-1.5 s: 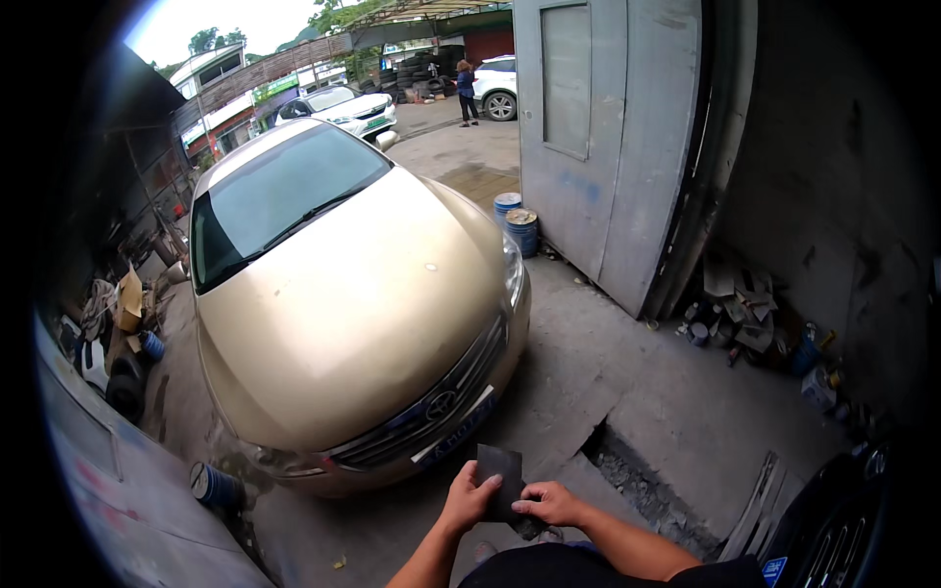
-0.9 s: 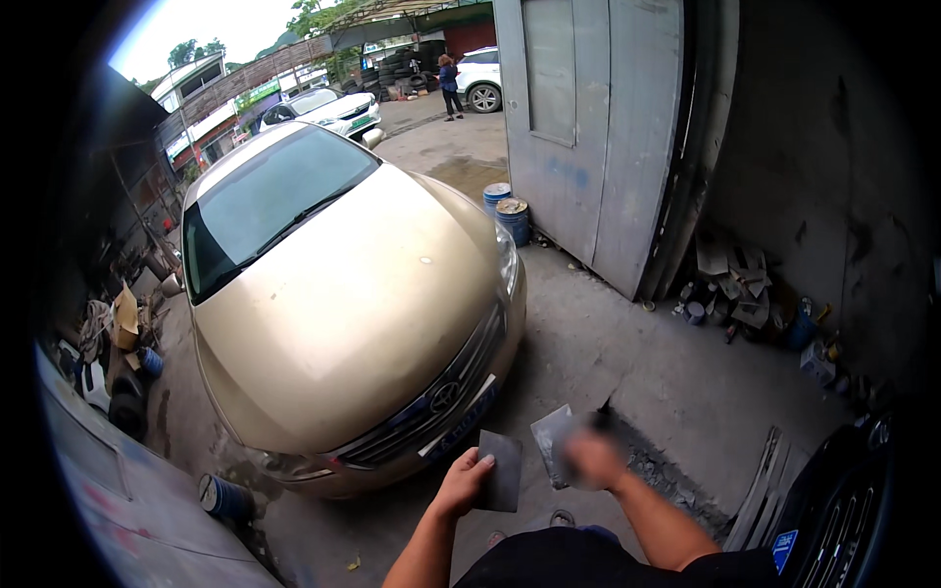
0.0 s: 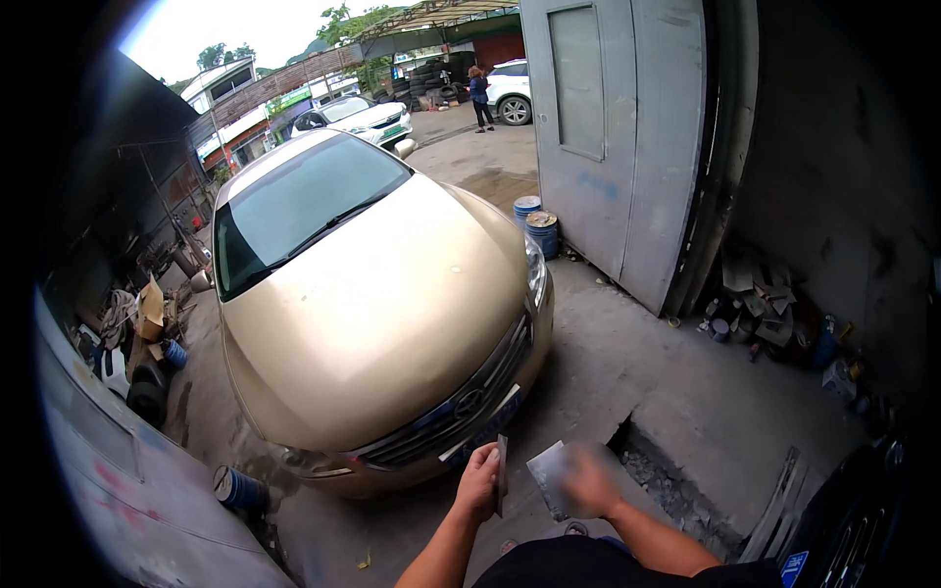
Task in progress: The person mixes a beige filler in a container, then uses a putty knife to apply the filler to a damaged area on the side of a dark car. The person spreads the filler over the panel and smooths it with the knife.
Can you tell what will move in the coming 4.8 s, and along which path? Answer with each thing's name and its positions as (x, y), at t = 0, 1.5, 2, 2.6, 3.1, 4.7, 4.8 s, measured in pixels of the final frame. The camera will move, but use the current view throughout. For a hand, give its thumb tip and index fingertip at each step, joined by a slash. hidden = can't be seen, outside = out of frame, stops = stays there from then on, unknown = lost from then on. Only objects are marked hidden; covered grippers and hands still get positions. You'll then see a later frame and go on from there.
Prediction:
clean steel scraper plate: (501, 473) hidden (511, 445) (513, 425) (511, 445) (629, 483) (633, 481)
stained steel putty scraper: (553, 478) (529, 481) (525, 506) (542, 482) (545, 477) (679, 451) (682, 452)
left hand: (494, 452)/(503, 449) (495, 425)/(527, 434) (496, 430)/(525, 436) (504, 435)/(507, 409) (506, 448)/(513, 425) (632, 467)/(630, 467) (636, 466)/(632, 468)
right hand: (561, 476)/(564, 450) (531, 468)/(516, 457) (528, 485)/(514, 471) (544, 470)/(533, 456) (550, 462)/(546, 443) (682, 448)/(679, 456) (688, 447)/(685, 455)

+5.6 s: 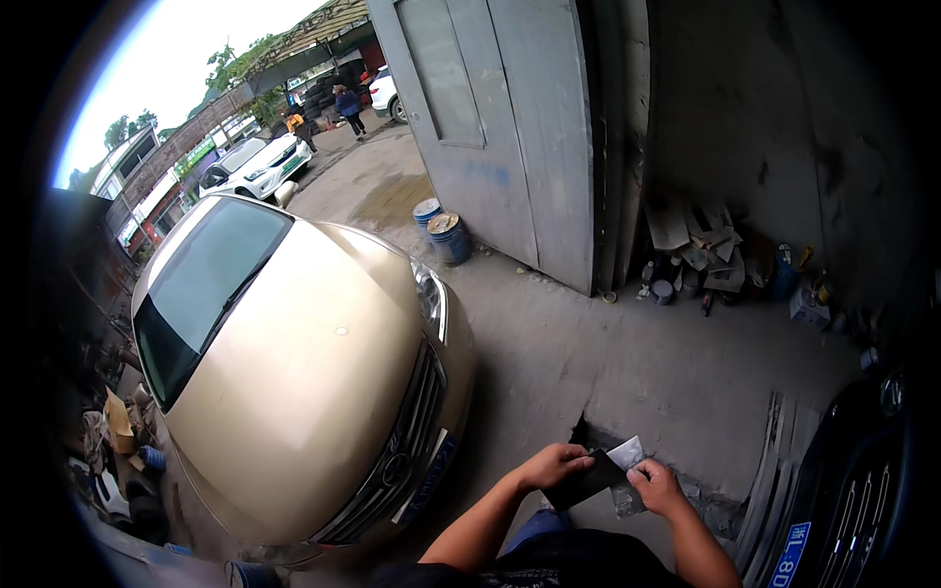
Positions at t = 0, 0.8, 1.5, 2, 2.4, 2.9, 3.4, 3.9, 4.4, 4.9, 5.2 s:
clean steel scraper plate: (585, 479) (643, 427) (689, 423) (680, 405) (684, 405) (677, 384) (680, 372) (679, 361) (688, 357) (695, 354) (694, 348)
stained steel putty scraper: (629, 472) (688, 450) (713, 438) (719, 416) (724, 398) (728, 376) (741, 347) (732, 355) (727, 371) (739, 370) (735, 374)
left hand: (591, 457)/(587, 465) (663, 404)/(655, 412) (705, 400)/(701, 403) (697, 378)/(695, 382) (698, 382)/(697, 384) (678, 362)/(673, 373) (678, 366)/(672, 357) (680, 357)/(677, 347) (688, 353)/(685, 342) (698, 351)/(694, 341) (695, 344)/(692, 335)
right hand: (631, 473)/(635, 475) (694, 452)/(698, 448) (716, 414)/(720, 411) (710, 399)/(714, 391) (723, 383)/(725, 385) (727, 383)/(736, 366) (738, 357)/(736, 355) (730, 358)/(723, 354) (722, 374)/(714, 370) (734, 371)/(715, 373) (727, 377)/(716, 380)

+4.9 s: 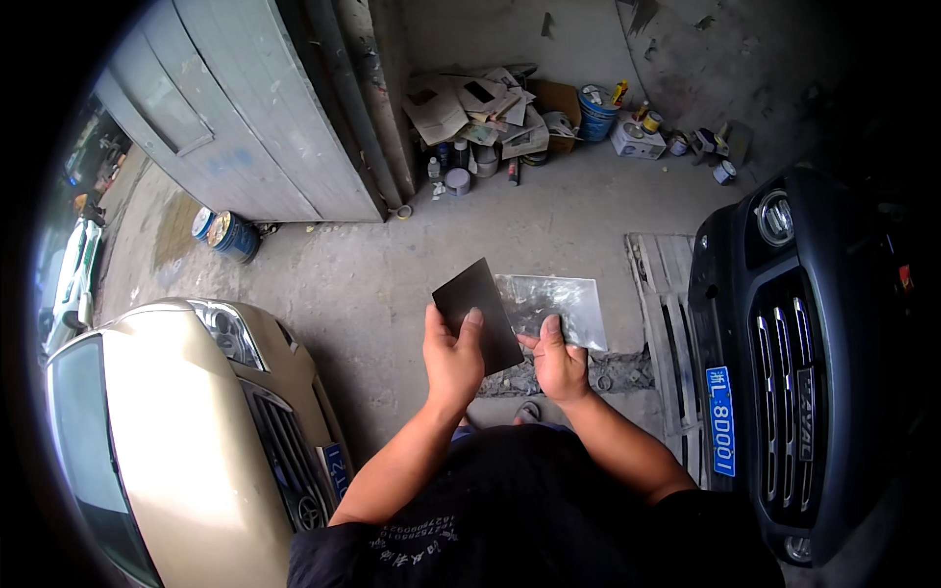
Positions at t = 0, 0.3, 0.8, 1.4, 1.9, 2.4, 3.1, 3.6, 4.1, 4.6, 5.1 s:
clean steel scraper plate: (478, 316) (473, 309) (469, 305) (462, 308) (466, 307) (481, 317) (494, 304) (479, 297) (464, 293) (466, 326) (409, 267)
stained steel putty scraper: (551, 310) (548, 318) (546, 320) (545, 325) (534, 336) (536, 322) (547, 295) (528, 311) (507, 301) (492, 242) (447, 332)
left hand: (480, 311)/(470, 297) (471, 304)/(462, 293) (469, 297)/(460, 284) (463, 298)/(455, 286) (463, 301)/(452, 286) (480, 311)/(467, 292) (487, 301)/(475, 286) (472, 294)/(462, 279) (457, 290)/(447, 275) (456, 308)/(458, 291) (404, 262)/(398, 253)
right hand: (544, 318)/(518, 325) (537, 327)/(523, 333) (529, 341)/(516, 324) (536, 342)/(522, 315) (525, 342)/(518, 307) (519, 335)/(511, 310) (534, 335)/(542, 339) (532, 341)/(532, 340) (510, 338)/(519, 345) (497, 238)/(496, 222) (455, 315)/(458, 313)

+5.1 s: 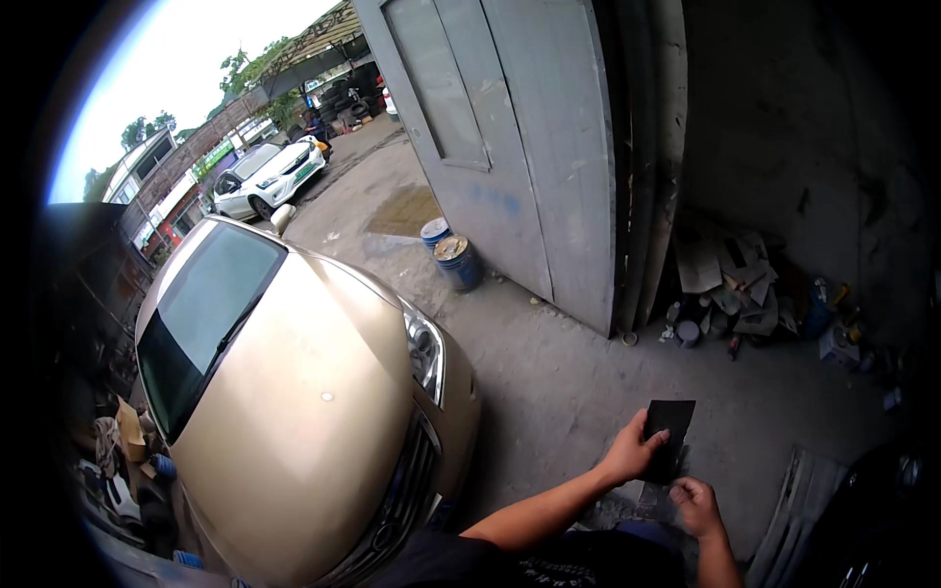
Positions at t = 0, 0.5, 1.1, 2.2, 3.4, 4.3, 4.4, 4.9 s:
clean steel scraper plate: (668, 438) (733, 378) (744, 338) (783, 326) (853, 309) (898, 335) (900, 329) (914, 316)
stained steel putty scraper: (657, 501) (741, 368) (759, 321) hidden (865, 323) (906, 334) (909, 333) (922, 334)
left hand: (667, 433)/(664, 420) (729, 378)/(725, 369) (752, 321)/(741, 332) (802, 307)/(796, 311) (866, 312)/(861, 316) (901, 331)/(898, 330) (903, 326)/(900, 326) (920, 327)/(918, 328)
right hand: (673, 492)/(674, 491) (743, 384)/(743, 391) (765, 331)/(762, 331) (808, 337)/(809, 337) (867, 317)/(866, 323) (909, 336)/(906, 339) (916, 339)/(913, 341) (924, 331)/(923, 334)

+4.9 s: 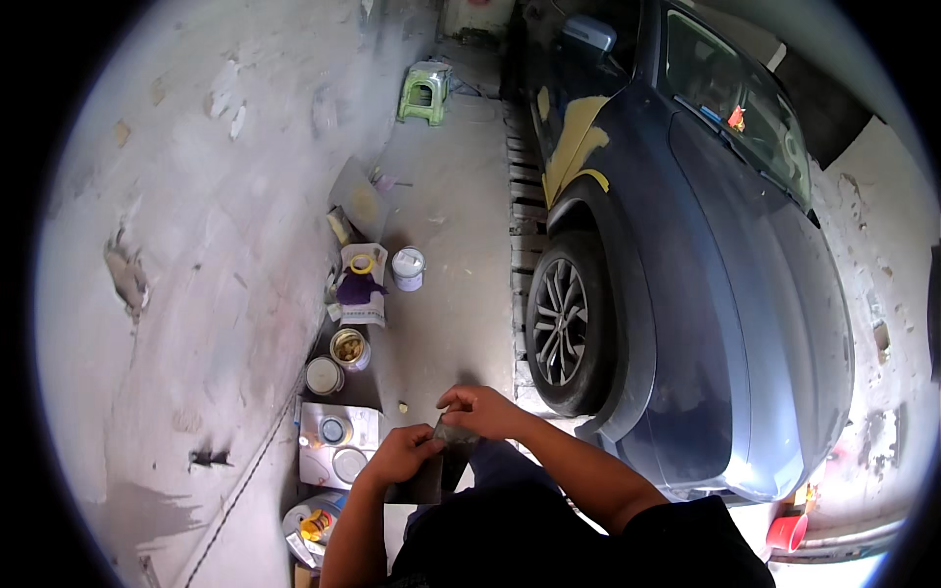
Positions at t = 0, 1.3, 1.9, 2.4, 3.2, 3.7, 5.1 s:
clean steel scraper plate: (416, 478) hidden (444, 295) (430, 250) (381, 259) (381, 270) (364, 270)
stained steel putty scraper: (456, 431) (486, 210) (475, 251) (459, 259) (373, 249) (379, 263) (368, 261)
small white hardener tube: hidden (407, 263) (407, 263) (407, 263) (402, 259) (448, 267) (436, 248)
round metal filler can lid: (409, 263) (409, 263) (409, 263) (409, 263) (409, 263) (409, 263) (359, 259)
left hand: (440, 445)/(436, 449) (439, 249)/(440, 255) (437, 290)/(437, 288) (427, 245)/(428, 251) (376, 256)/(373, 255) (362, 266)/(368, 269) (347, 273)/(351, 270)
right hand: (447, 421)/(442, 406) (485, 201)/(491, 211) (473, 249)/(480, 250) (457, 259)/(457, 256) (409, 262)/(406, 250) (448, 265)/(444, 264) (376, 262)/(374, 260)

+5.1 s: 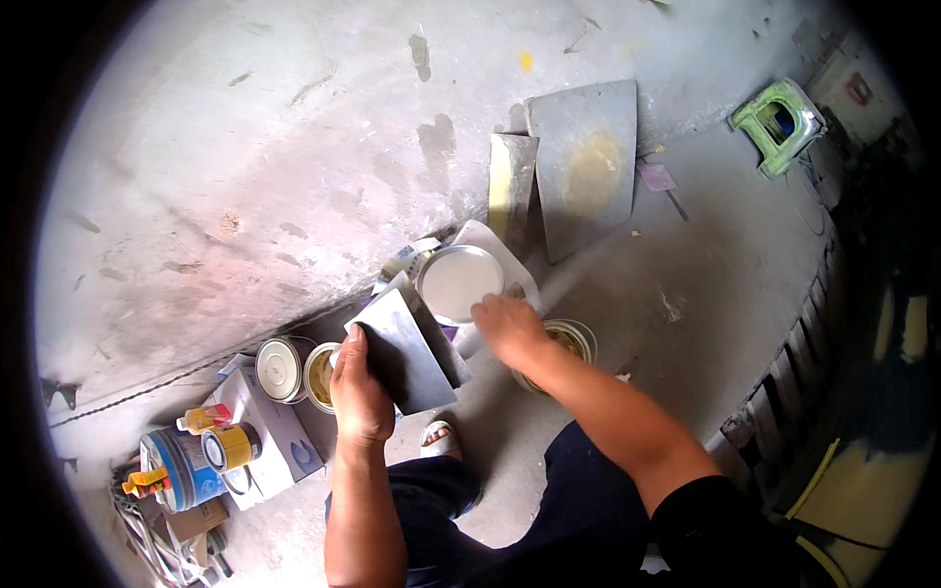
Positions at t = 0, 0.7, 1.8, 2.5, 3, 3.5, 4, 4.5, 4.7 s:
clean steel scraper plate: (401, 353) (429, 384) (508, 441) (509, 441) (511, 439) (484, 435) (509, 394) (544, 402) (544, 409)
stained steel putty scraper: (434, 338) (627, 308) hidden hidden (532, 356) (572, 365) (626, 367) (653, 380) (632, 393)
left hand: (347, 330)/(377, 322) (423, 328)/(439, 345) (502, 410)/(501, 366) (499, 412)/(500, 366) (502, 408)/(502, 362) (504, 400)/(492, 406) (513, 372)/(531, 383) (552, 392)/(555, 367) (539, 416)/(551, 371)
right hand: (486, 323)/(487, 314) (640, 335)/(635, 313) (537, 357)/(534, 360) (533, 363)/(527, 353) (536, 364)/(530, 350) (590, 378)/(580, 362) (654, 393)/(652, 376) (688, 403)/(701, 402) (666, 413)/(686, 412)

